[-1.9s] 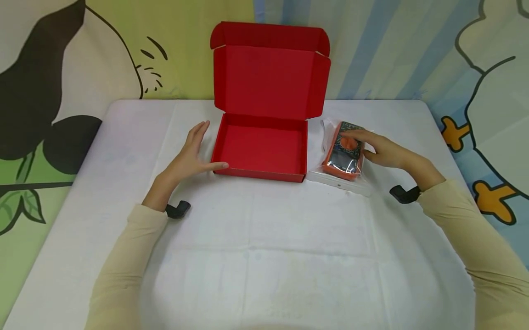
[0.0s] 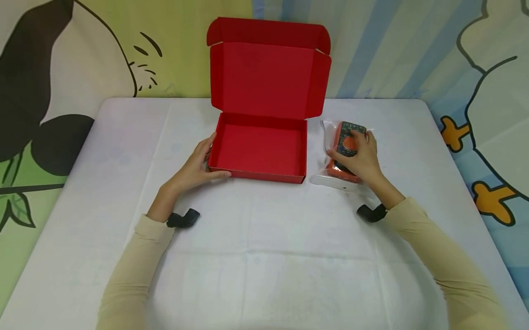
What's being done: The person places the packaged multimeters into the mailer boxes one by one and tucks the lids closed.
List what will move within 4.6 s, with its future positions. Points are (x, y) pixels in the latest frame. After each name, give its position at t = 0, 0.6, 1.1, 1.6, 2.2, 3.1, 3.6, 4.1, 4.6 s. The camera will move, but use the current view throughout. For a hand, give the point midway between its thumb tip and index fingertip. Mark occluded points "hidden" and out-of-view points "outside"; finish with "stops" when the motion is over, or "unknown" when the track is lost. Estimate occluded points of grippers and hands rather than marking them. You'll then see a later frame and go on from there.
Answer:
orange multimeter in plastic bag: (346, 152) (347, 153) (349, 154) (353, 154) (360, 157) (358, 169) (341, 167) (318, 160) (298, 157)
right hand: (339, 140) (343, 139) (345, 139) (348, 136) (356, 139) (352, 155) (334, 156) (310, 158) (288, 156)

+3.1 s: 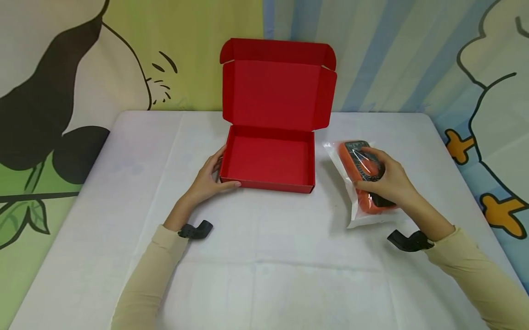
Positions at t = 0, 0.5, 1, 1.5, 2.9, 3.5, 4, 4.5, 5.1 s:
orange multimeter in plastic bag: (365, 178) (349, 175) (326, 168) (306, 165) (273, 161) (265, 159) stops
right hand: (358, 164) (341, 165) (318, 166) (296, 165) (263, 166) (252, 163) (251, 162) (253, 162) (264, 152)

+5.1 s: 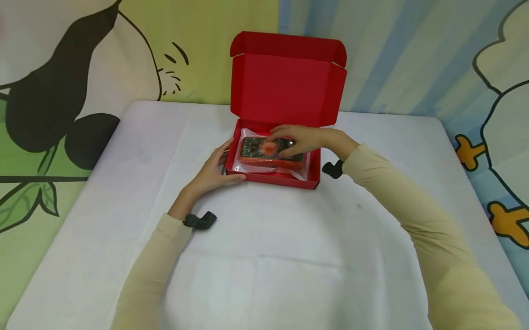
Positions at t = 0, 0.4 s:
left hand: (236, 157) (227, 135)
right hand: (272, 149) (295, 116)

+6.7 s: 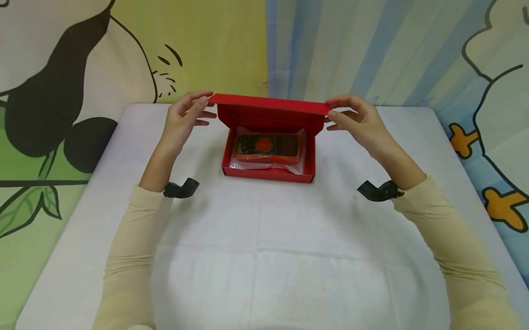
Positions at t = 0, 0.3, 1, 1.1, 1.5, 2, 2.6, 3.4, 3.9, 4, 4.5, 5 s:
red cardboard mailer box: (269, 131) (270, 132) (269, 137) (269, 138) (269, 144) (271, 146) (270, 149) (270, 152) stops
left hand: (206, 95) (207, 101) (206, 119) (207, 122) (206, 133) (209, 144) (211, 156) (213, 171) (216, 178) (217, 179) stops
right hand: (326, 107) (325, 112) (322, 132) (322, 133) (322, 144) (322, 153) (319, 167) (315, 178) stops

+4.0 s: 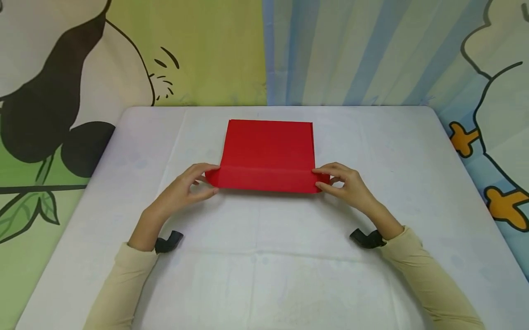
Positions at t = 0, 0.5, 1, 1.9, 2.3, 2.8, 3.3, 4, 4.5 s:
left hand: (215, 181) (216, 183) (218, 183) (218, 184) (219, 183) (218, 181) (224, 174) stops

